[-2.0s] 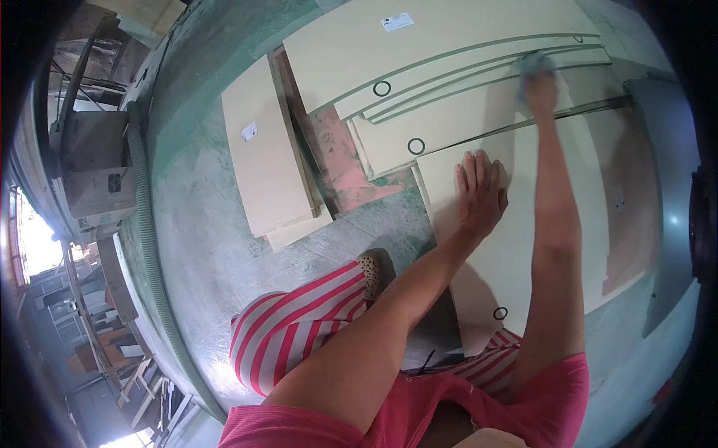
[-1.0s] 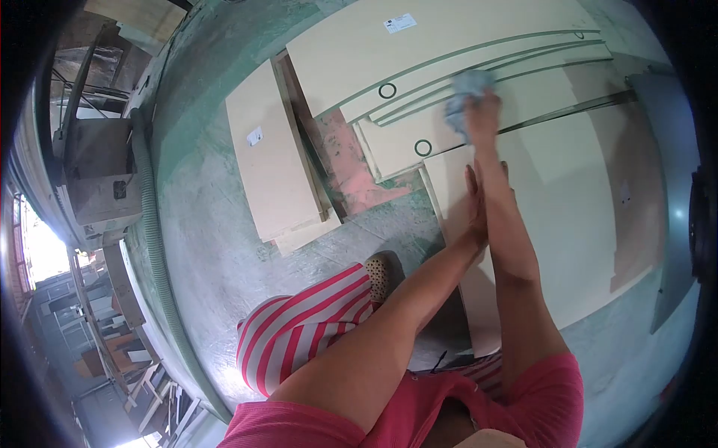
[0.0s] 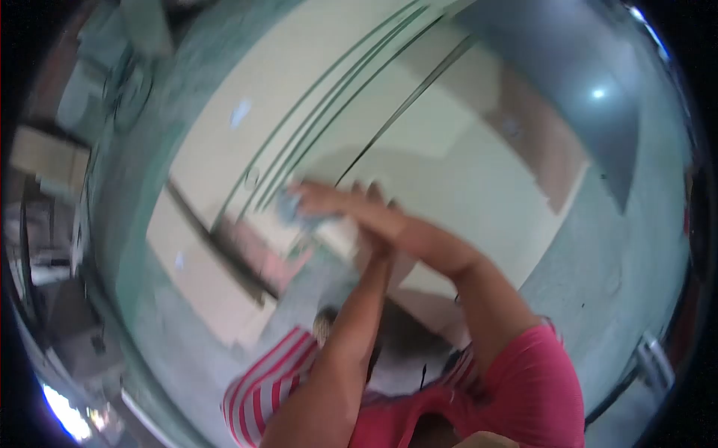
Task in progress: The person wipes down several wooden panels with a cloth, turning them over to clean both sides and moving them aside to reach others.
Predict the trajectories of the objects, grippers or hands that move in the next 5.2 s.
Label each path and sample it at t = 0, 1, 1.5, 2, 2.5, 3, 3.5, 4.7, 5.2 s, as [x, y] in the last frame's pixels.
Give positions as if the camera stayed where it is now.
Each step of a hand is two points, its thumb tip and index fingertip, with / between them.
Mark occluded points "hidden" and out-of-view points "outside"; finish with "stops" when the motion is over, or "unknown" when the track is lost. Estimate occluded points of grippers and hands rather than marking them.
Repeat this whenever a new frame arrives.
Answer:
blue-grey cloth: [294, 206] [502, 226] [444, 270] [414, 323] [436, 282] [546, 179] [414, 185] [559, 192] [540, 225]
right hand: [301, 200]/[294, 186] [504, 243]/[504, 222] [458, 290]/[449, 268] [431, 326]/[414, 314] [449, 297]/[436, 286] [545, 178]/[546, 169] [420, 210]/[409, 189] [555, 195]/[562, 185] [538, 231]/[544, 224]

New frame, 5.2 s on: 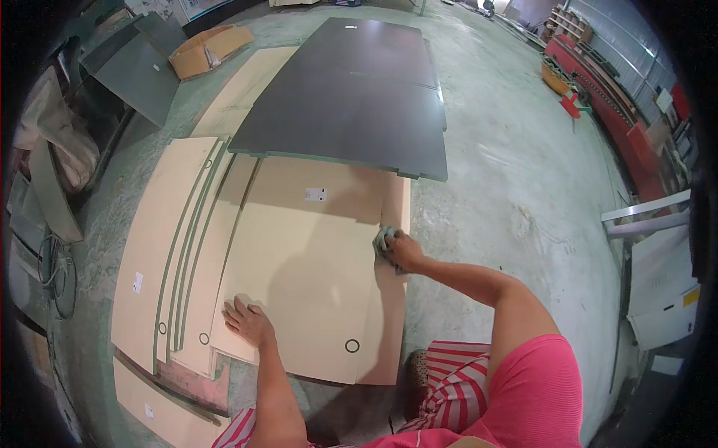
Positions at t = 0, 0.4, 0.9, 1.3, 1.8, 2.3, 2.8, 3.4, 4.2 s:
blue-grey cloth: [386, 245] [367, 367] [375, 231] [292, 336] [328, 204] [250, 232] [351, 191] [380, 198] [372, 203]
right hand: [387, 251]/[391, 242] [386, 372]/[371, 368] [374, 241]/[371, 227] [315, 338]/[294, 334] [330, 223]/[329, 207] [261, 243]/[251, 235] [346, 202]/[347, 191] [377, 207]/[375, 195] [374, 220]/[369, 204]

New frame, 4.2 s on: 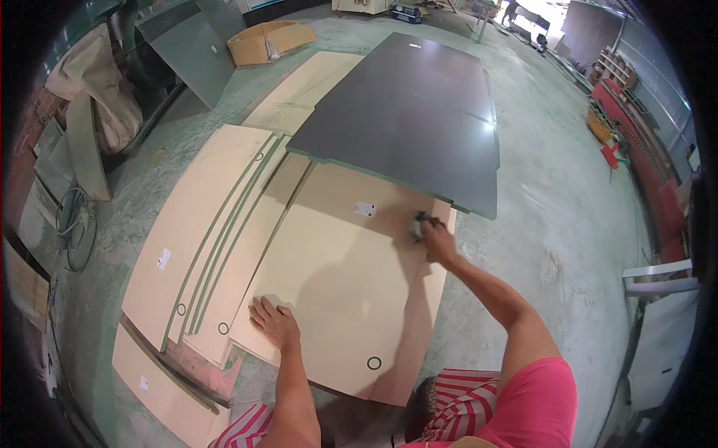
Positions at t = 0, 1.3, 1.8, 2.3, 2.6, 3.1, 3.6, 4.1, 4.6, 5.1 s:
blue-grey cloth: [421, 228] [377, 261] [345, 365] [336, 362] [347, 317] [338, 377] [349, 301] [394, 236] [317, 350] [344, 280]
right hand: [419, 246]/[417, 229] [382, 281]/[376, 266] [366, 367]/[345, 367] [361, 365]/[340, 360] [368, 328]/[351, 317] [356, 377]/[337, 378] [365, 316]/[350, 303] [398, 252]/[397, 238] [335, 353]/[318, 352] [357, 298]/[348, 282]

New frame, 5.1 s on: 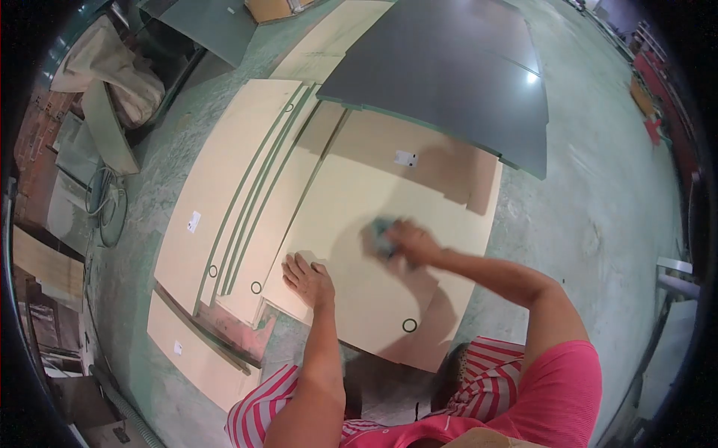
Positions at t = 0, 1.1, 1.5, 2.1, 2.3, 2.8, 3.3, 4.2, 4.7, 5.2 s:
blue-grey cloth: [383, 236] [400, 226] [367, 319] [426, 203] [347, 292] [410, 141] [439, 139] [208, 381] [159, 364] [174, 357]
left hand: [312, 265]/[297, 255] [312, 264]/[296, 254] [313, 265]/[297, 256] [313, 264]/[296, 255] [312, 264]/[295, 254] [318, 271]/[298, 255] [197, 379]/[187, 377] [228, 389]/[205, 379] [164, 363]/[155, 361] [181, 358]/[173, 358]
right hand: [396, 255]/[387, 238] [412, 240]/[405, 225] [392, 323]/[371, 319] [429, 218]/[425, 198] [371, 292]/[352, 287] [409, 142]/[408, 127] [437, 146]/[438, 131] [192, 371]/[198, 367] [221, 340]/[226, 337] [234, 379]/[235, 376]

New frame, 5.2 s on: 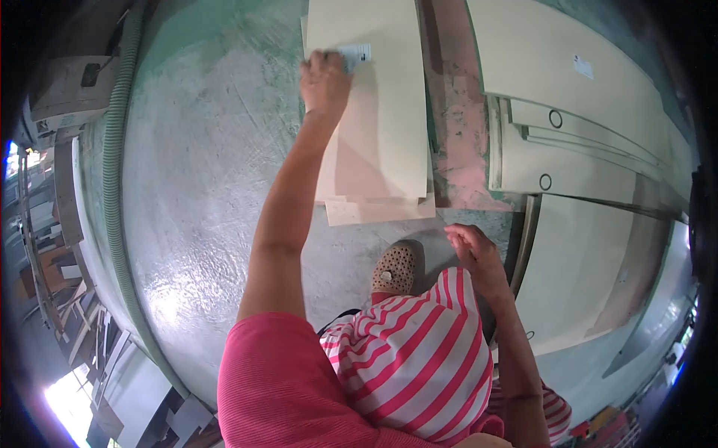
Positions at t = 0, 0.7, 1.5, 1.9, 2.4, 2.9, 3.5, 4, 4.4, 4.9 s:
blue-grey cloth: [340, 63] [334, 139] [326, 16] [414, 7] [290, 22] [348, 11] [396, 150] [300, 200] [298, 199] [317, 218]
left hand: [348, 76]/[335, 62] [347, 160]/[340, 136] [334, 24]/[327, 11] [415, 23]/[414, 2] [305, 17]/[292, 10] [360, 13]/outside [398, 178]/[413, 156] [306, 184]/[300, 180] [303, 182]/[301, 181] [313, 194]/[331, 176]
right hand: [457, 237]/[452, 226] [470, 242]/[467, 229] [471, 236]/[469, 225] [453, 248]/[450, 236] [463, 239]/[460, 227] [468, 245]/[466, 233] [459, 244]/[456, 233] [429, 184]/[429, 174] [409, 171]/[426, 171] [457, 151]/[456, 165]

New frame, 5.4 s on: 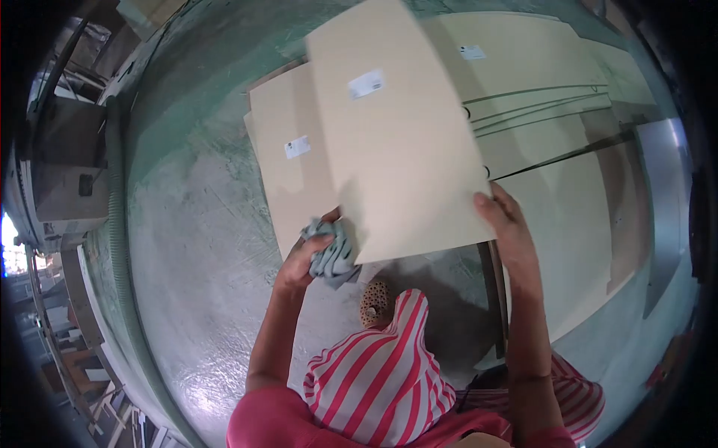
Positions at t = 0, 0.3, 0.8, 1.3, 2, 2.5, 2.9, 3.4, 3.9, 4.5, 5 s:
blue-grey cloth: [332, 252] [380, 215] [421, 221] [326, 183] [269, 89] [260, 188] [279, 256] [317, 240] [348, 233] [315, 203] [360, 211]
small beige wooden panel with label: [395, 125] [460, 119] [483, 116] stops
left hand: [331, 236]/[342, 213] [388, 195]/[397, 182] [422, 209]/[422, 187] [354, 208]/[342, 175] [295, 82]/[283, 72] [269, 194]/[262, 179] [282, 255]/[274, 240] [322, 256]/[314, 234] [363, 254]/[362, 230] [318, 209]/[301, 189] [367, 229]/[356, 200]
right hand: [476, 197]/[464, 192] [528, 194]/[515, 191] [551, 179]/[549, 173] [569, 179]/[570, 169] [565, 185]/[566, 178] [552, 168]/[556, 156] [516, 169]/[515, 156] [486, 174]/[486, 159] [476, 181]/[476, 165] [484, 183]/[484, 167] [477, 180]/[477, 165]

